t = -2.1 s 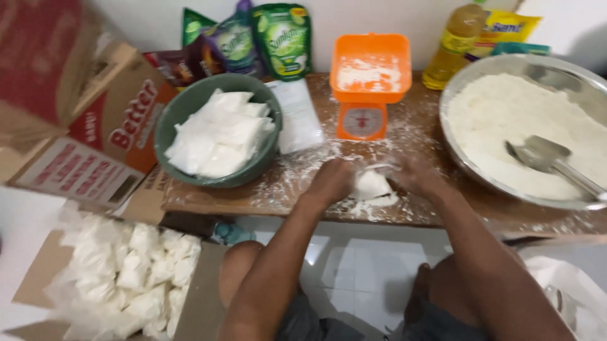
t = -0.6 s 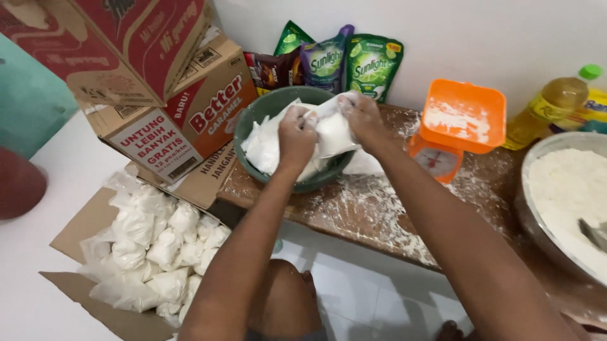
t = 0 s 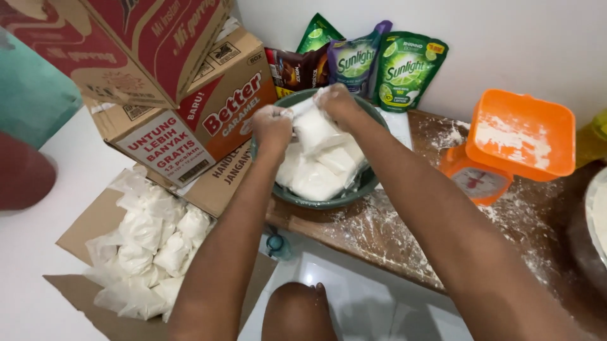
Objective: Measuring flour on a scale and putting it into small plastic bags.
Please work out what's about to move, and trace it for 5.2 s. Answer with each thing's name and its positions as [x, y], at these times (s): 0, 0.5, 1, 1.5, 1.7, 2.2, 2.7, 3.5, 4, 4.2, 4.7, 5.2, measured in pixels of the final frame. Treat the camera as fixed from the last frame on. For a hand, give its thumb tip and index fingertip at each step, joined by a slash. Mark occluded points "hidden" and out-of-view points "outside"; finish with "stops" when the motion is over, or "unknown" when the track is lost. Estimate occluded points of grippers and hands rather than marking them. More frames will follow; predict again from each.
small flour-filled plastic bag: [313, 128] [305, 117] [321, 120] [304, 124] [304, 124] [304, 122] [302, 122] [305, 124] [304, 123] [307, 122] [304, 127] [304, 127]
left hand: [287, 115]/[290, 115] [305, 95]/[320, 92] [320, 121]/[327, 111] [289, 146]/[291, 149] [301, 156]/[300, 159] [306, 149]/[305, 144] [308, 151]/[309, 137] [309, 155]/[310, 150] [312, 153]/[309, 143] [312, 147]/[310, 137] [339, 167]/[343, 159] [429, 262]/[420, 256]
right hand: [314, 101]/[323, 94] [312, 119]/[309, 120] [328, 118]/[330, 115] [325, 123]/[326, 121] [331, 126]/[333, 120] [328, 122]/[327, 120] [323, 119]/[324, 120] [331, 136]/[330, 131] [330, 123]/[327, 120] [354, 106]/[347, 94] [412, 173]/[411, 162] [448, 239]/[440, 231]

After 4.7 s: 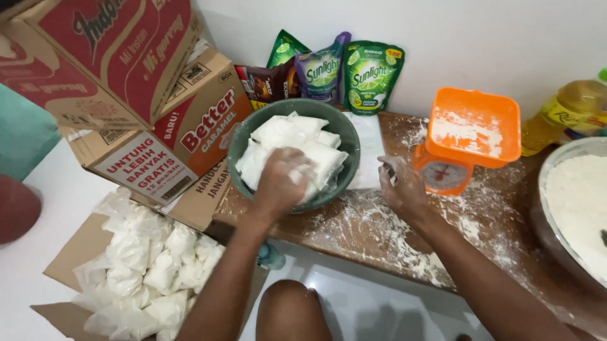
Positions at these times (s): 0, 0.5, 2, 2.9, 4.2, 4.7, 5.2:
clear plastic bag: hidden hidden [367, 154] [364, 156] [436, 214] [462, 226] [457, 224]
left hand: [309, 171]/[312, 162] [400, 252]/[393, 248] [362, 202]/[360, 200] [362, 200]/[361, 205] [415, 194]/[412, 192] [481, 263]/[464, 238] [474, 240]/[466, 250]
right hand: [380, 171]/[378, 160] [421, 231]/[414, 223] [380, 202]/[382, 189] [376, 189]/[376, 181] [472, 248]/[472, 250] [463, 226]/[469, 242] [451, 222]/[454, 235]

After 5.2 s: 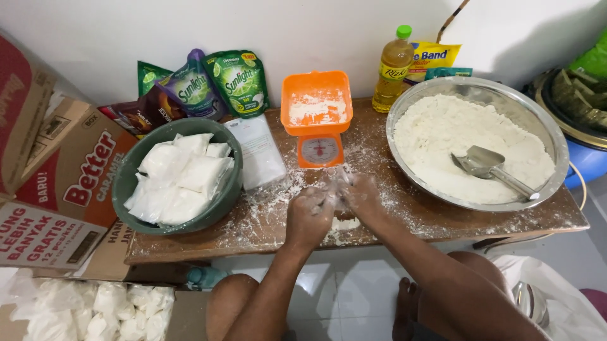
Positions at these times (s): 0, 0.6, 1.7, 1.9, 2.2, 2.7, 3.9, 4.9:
clear plastic bag: [331, 188] [322, 180] [328, 185] [328, 184] [329, 188] [327, 186] [323, 192] [325, 202]
left hand: [335, 197]/[335, 207] [318, 193]/[322, 195] [310, 195]/[310, 191] [305, 189]/[302, 185] [310, 186]/[312, 186] [319, 195]/[313, 187] [312, 201]/[306, 197] [307, 215]/[310, 219]
right hand: [324, 187]/[333, 197] [326, 201]/[337, 180] [343, 186]/[334, 183] [345, 192]/[332, 193] [348, 175]/[344, 183] [331, 188]/[341, 186] [334, 194]/[331, 193] [344, 203]/[334, 190]

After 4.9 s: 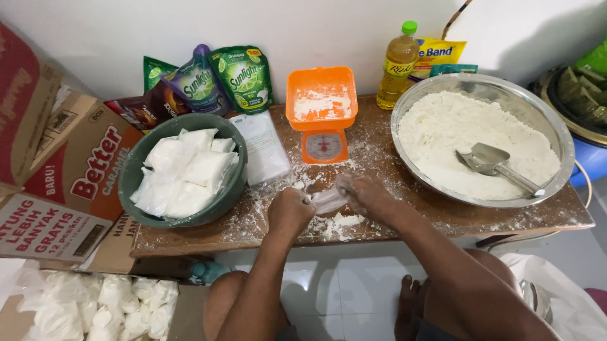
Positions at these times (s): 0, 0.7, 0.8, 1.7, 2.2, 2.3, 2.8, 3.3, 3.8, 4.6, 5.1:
clear plastic bag: [328, 198] [331, 191] [333, 190] [463, 156] [458, 159] [452, 161] [459, 162] [454, 163] [467, 154] [472, 172] [461, 163]
metal scoop: [488, 160] [488, 160] [488, 160] [488, 160] [488, 160] [493, 159] [469, 141] [464, 131] [505, 119] [504, 157] [492, 144]
left hand: [310, 210]/[313, 215] [318, 204]/[317, 207] [321, 195]/[318, 197] [463, 142]/[443, 134] [427, 159]/[432, 166] [425, 155]/[428, 159] [443, 156]/[440, 162] [428, 157]/[428, 165] [443, 149]/[444, 155] [455, 165]/[456, 169] [444, 158]/[442, 166]
right hand: [347, 199]/[337, 185] [343, 195]/[349, 193] [350, 202]/[354, 194] [479, 162]/[475, 148] [491, 156]/[484, 150] [517, 166]/[515, 159] [481, 156]/[481, 148] [471, 143]/[476, 138] [530, 135]/[533, 134] [511, 160]/[521, 151] [478, 125]/[481, 114]

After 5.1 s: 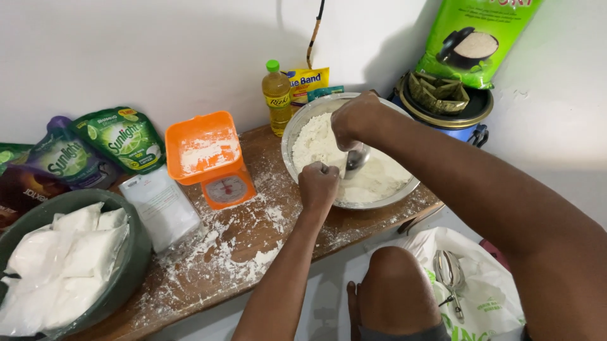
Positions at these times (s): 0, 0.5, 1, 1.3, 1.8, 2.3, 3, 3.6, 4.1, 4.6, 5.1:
clear plastic bag: [347, 174] [346, 175] [346, 174] [346, 174] [344, 173] [342, 166] [339, 157] [346, 177] [345, 171] [353, 166] [343, 147]
metal scoop: [355, 158] [367, 147] [375, 162] [370, 161] [363, 162] stops
left hand: [332, 174]/[333, 181] [330, 175]/[332, 183] [328, 175]/[331, 181] [329, 174]/[332, 180] [327, 174]/[332, 179] [323, 162]/[326, 167] [322, 147]/[322, 153] [324, 173]/[329, 175] [327, 168]/[330, 171] [335, 163]/[338, 167] [320, 143]/[323, 148]
right hand: [346, 142]/[347, 131] [373, 128]/[370, 115] [387, 171]/[391, 166] [385, 168]/[385, 161] [361, 167]/[364, 163] [362, 158]/[365, 164] [357, 152]/[360, 160] [354, 170]/[361, 160] [361, 167]/[362, 159] [371, 160]/[366, 153] [364, 136]/[361, 130]

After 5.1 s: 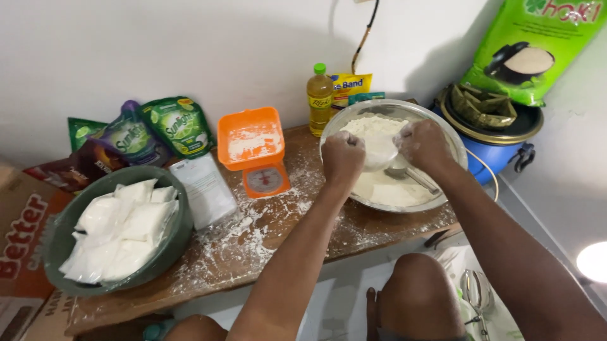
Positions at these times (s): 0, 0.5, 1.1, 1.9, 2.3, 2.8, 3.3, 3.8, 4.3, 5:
clear plastic bag: [379, 150] [279, 106] [251, 137] [249, 139] stops
left hand: [359, 143]/[361, 148] [248, 92]/[251, 103] [224, 123]/[228, 126] [223, 129]/[210, 125] [217, 139]/[203, 138] [212, 243]/[209, 228] [224, 261]/[221, 246] [219, 265]/[215, 251] [222, 263]/[220, 250] [220, 193]/[229, 200]
right hand: [402, 141]/[399, 134] [299, 89]/[307, 86] [271, 118]/[271, 125] [257, 128]/[269, 129] [273, 121]/[280, 121] [321, 201]/[323, 203] [336, 212]/[335, 217] [333, 217]/[334, 222] [336, 218]/[335, 223] [299, 161]/[302, 174]

